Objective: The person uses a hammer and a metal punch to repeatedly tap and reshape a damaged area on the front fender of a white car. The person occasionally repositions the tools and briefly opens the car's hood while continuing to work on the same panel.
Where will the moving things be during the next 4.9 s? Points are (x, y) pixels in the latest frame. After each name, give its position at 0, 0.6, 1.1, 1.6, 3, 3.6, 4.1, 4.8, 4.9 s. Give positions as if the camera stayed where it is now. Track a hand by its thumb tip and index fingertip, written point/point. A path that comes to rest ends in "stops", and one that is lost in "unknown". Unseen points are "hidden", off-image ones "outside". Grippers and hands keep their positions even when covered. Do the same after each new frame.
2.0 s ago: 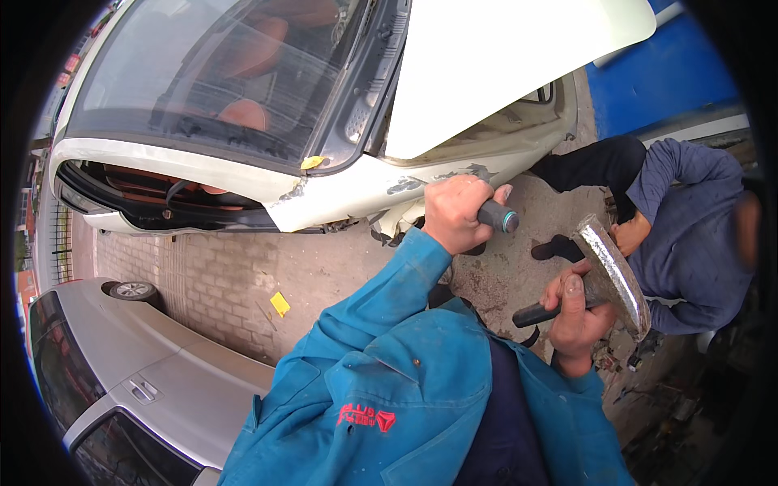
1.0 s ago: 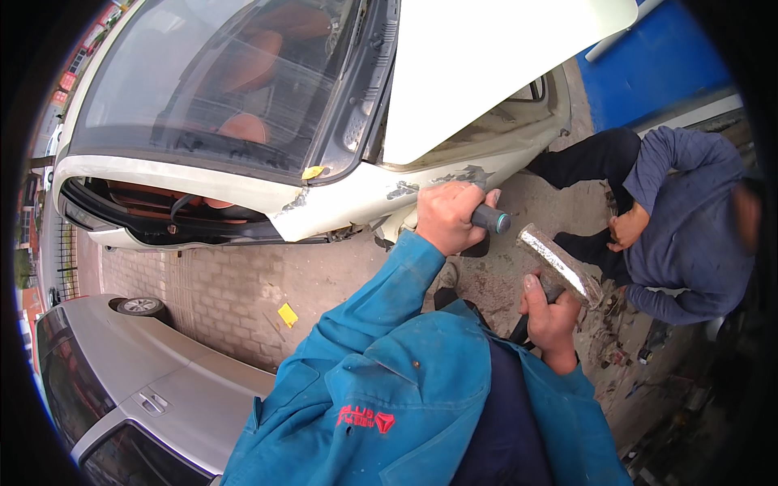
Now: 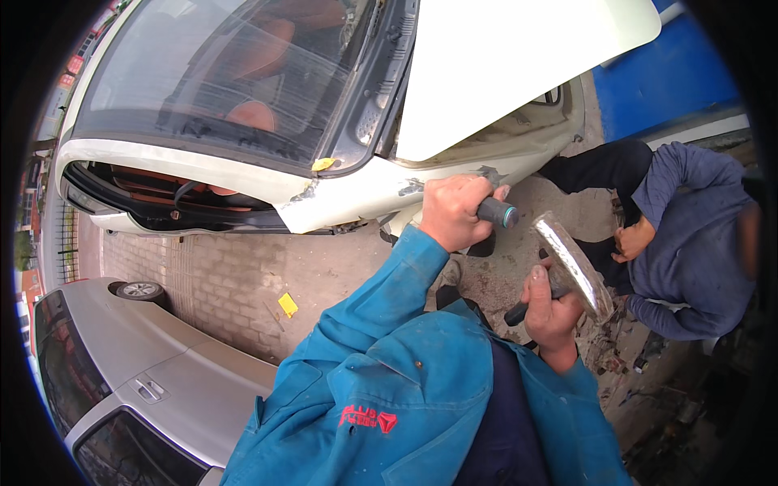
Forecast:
metal hammer: (565, 279) (574, 282) (591, 300) (555, 278) (602, 255) (543, 243) (561, 260) (543, 254) (547, 256)
black-handled screwdriver (punch): (479, 207) (476, 217) (474, 215) (476, 216) (480, 191) (447, 184) (491, 221) (408, 117) (438, 130)
left hand: (503, 191)/(479, 203) (499, 202)/(476, 213) (495, 200)/(473, 212) (497, 201)/(475, 212) (502, 190)/(490, 190) (469, 182)/(458, 183) (513, 209)/(492, 217) (437, 96)/(424, 110) (467, 118)/(451, 124)
right hand: (529, 269)/(533, 258) (545, 276)/(542, 271) (570, 288)/(564, 275) (537, 275)/(534, 273) (588, 239)/(587, 241) (524, 240)/(525, 243) (540, 257)/(542, 259) (524, 254)/(523, 260) (525, 253)/(524, 260)

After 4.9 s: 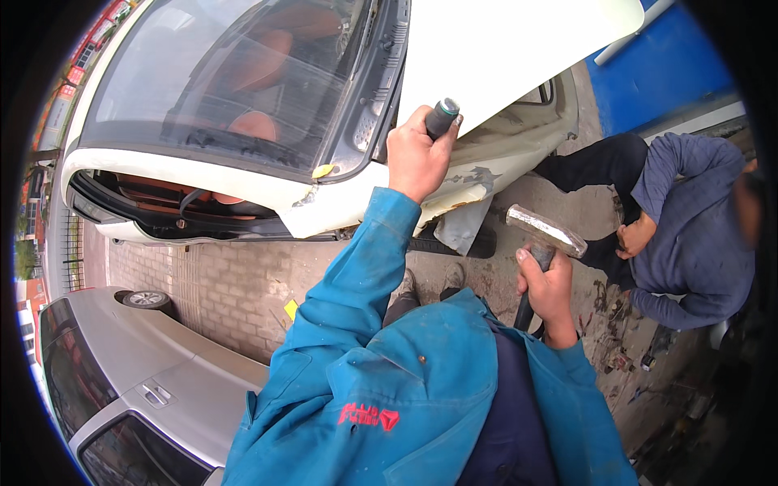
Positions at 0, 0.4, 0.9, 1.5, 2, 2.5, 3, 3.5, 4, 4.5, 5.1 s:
metal hammer: (542, 252) (550, 265) (545, 277) (551, 269) (595, 266) (562, 248) (562, 261) (564, 260) (560, 258) (550, 254) (585, 260)
black-handled screwdriver (punch): (430, 134) (468, 185) (473, 217) (469, 204) (462, 199) (463, 206) (464, 200) (462, 201) (466, 206) (461, 199) (454, 197)
left hand: (458, 121)/(442, 126) (493, 177)/(473, 182) (501, 220)/(477, 219) (495, 201)/(471, 204) (489, 195)/(466, 200) (486, 201)/(471, 204) (484, 198)/(470, 198) (482, 196)/(464, 202) (483, 202)/(476, 200) (481, 193)/(470, 194) (483, 189)/(462, 196)
right hand: (521, 250)/(520, 257) (528, 263)/(529, 266) (525, 273)/(526, 275) (527, 267)/(527, 266) (572, 257)/(562, 250) (536, 250)/(537, 237) (528, 254)/(527, 251) (538, 253)/(535, 247) (534, 254)/(533, 254) (522, 253)/(523, 251) (537, 239)/(536, 231)

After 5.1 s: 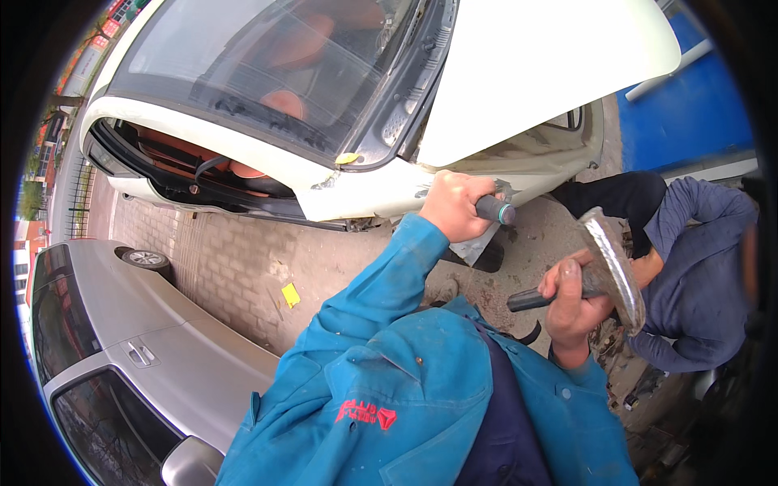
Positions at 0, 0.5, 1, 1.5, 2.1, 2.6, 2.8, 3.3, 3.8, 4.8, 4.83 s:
metal hammer: (592, 284) (541, 262) (566, 273) (563, 271) (575, 257) (567, 273) (553, 264) (539, 233) (532, 121) (527, 52) (529, 41)
black-handled screwdriver (punch): (474, 204) (470, 202) (483, 219) (483, 207) (480, 242) (459, 156) (416, 112) (411, 107) (428, 103) (444, 111) (443, 112)
left hand: (503, 201)/(482, 204) (493, 203)/(480, 203) (500, 221)/(498, 215) (504, 198)/(490, 201) (502, 231)/(483, 243) (487, 142)/(467, 153) (441, 94)/(429, 105) (437, 88)/(424, 98) (449, 93)/(440, 100) (461, 102)/(453, 107) (461, 102)/(452, 107)
right hand: (549, 257)/(549, 249) (515, 258)/(519, 255) (540, 264)/(542, 263) (536, 265)/(538, 263) (554, 250)/(554, 251) (546, 265)/(546, 269) (532, 260)/(532, 263) (519, 240)/(519, 223) (512, 116)/(508, 108) (464, 20)/(476, 39) (468, 7)/(478, 26)

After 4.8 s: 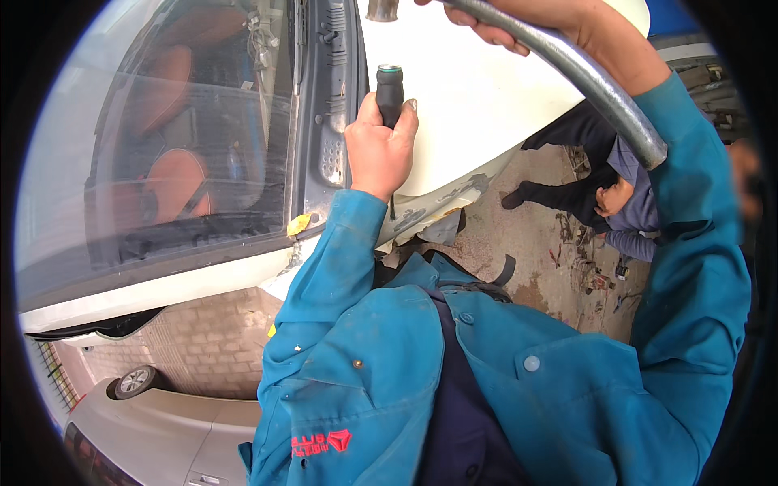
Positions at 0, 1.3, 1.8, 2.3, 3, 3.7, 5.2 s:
metal hammer: (523, 30) (577, 58) (568, 85) (557, 132) (514, 110) (536, 87) (550, 37)
black-handled screwdriver (punch): (390, 124) (378, 122) (345, 135) (357, 149) (372, 163) (359, 133) (370, 127)
left hand: (410, 105)/(398, 114) (396, 102)/(383, 111) (359, 103)/(352, 115) (377, 122)/(366, 133) (394, 137)/(379, 137) (382, 111)/(372, 115) (390, 111)/(382, 114)
right hand: outside/(438, 10) outside (513, 10)/(504, 40) (539, 125)/(497, 100) (454, 72)/(459, 85) (410, 5)/(458, 53) outside

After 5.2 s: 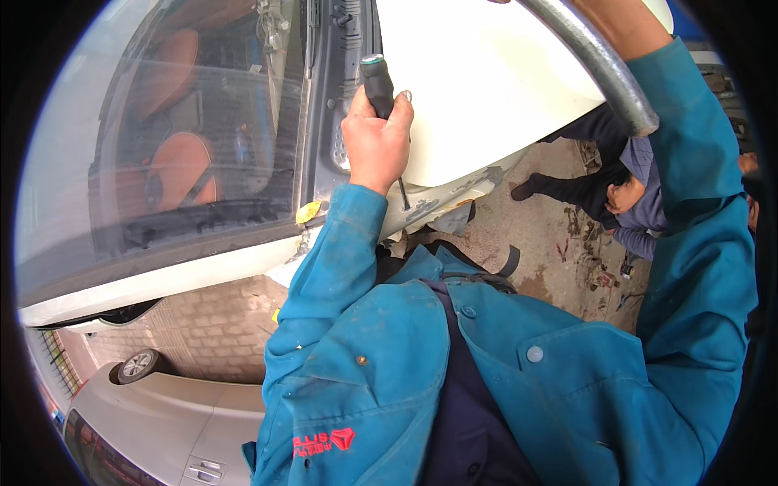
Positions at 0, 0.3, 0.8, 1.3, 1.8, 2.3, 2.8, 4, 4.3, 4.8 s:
metal hammer: (577, 34) (533, 33) (562, 150) (586, 190) (563, 229) (568, 229) (588, 201) (573, 186) (612, 194) (560, 193)
black-handled screwdriver (punch): (384, 114) (382, 115) (392, 145) (362, 207) (465, 219) (500, 201) (487, 184) (470, 182) stops
left hand: (406, 98)/(397, 101) (406, 98)/(396, 102) (420, 116)/(409, 133) (386, 169)/(367, 189) (485, 209)/(476, 205) (526, 208)/(523, 194) (510, 170)/(496, 178) (485, 174)/(481, 172) stops
right hand: outside outside/(429, 13) (542, 124)/(524, 136) (585, 190)/(546, 165) (559, 243)/(539, 214) (564, 247)/(552, 219) (578, 203)/(571, 195) (564, 194)/(562, 187) (603, 183)/(598, 180) (553, 198)/(554, 191)

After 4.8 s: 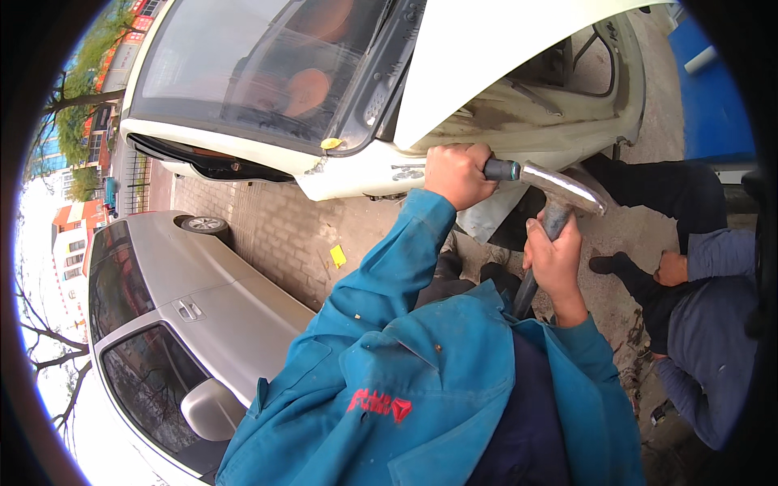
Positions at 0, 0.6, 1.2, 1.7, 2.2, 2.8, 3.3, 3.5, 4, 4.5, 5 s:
metal hammer: (556, 219) (600, 243) (584, 249) (581, 263) (562, 288) (518, 329) (515, 333) (498, 303) (522, 322) stops
black-handled screwdriver (punch): (470, 169) (474, 172) (468, 206) (469, 196) (453, 220) (442, 229) (451, 220) (451, 212) (454, 216) (454, 216) (451, 206)
left hand: (487, 167)/(482, 162) (492, 176)/(484, 170) (483, 220)/(483, 212) (486, 201)/(482, 196) (466, 234)/(460, 225) (453, 248)/(443, 236) (457, 237)/(452, 226) (458, 231)/(455, 220) (460, 229)/(456, 219) (463, 229)/(456, 218) (467, 224)/(455, 212)
right hand: (542, 218)/(551, 213) (573, 242)/(582, 238) (561, 255)/(569, 249) (556, 265)/(566, 258) (536, 285)/(546, 276) (494, 319)/(506, 315) (489, 312)/(502, 311) (475, 295)/(488, 294) (501, 302)/(514, 303) (492, 310)/(506, 309) (490, 302)/(506, 301)

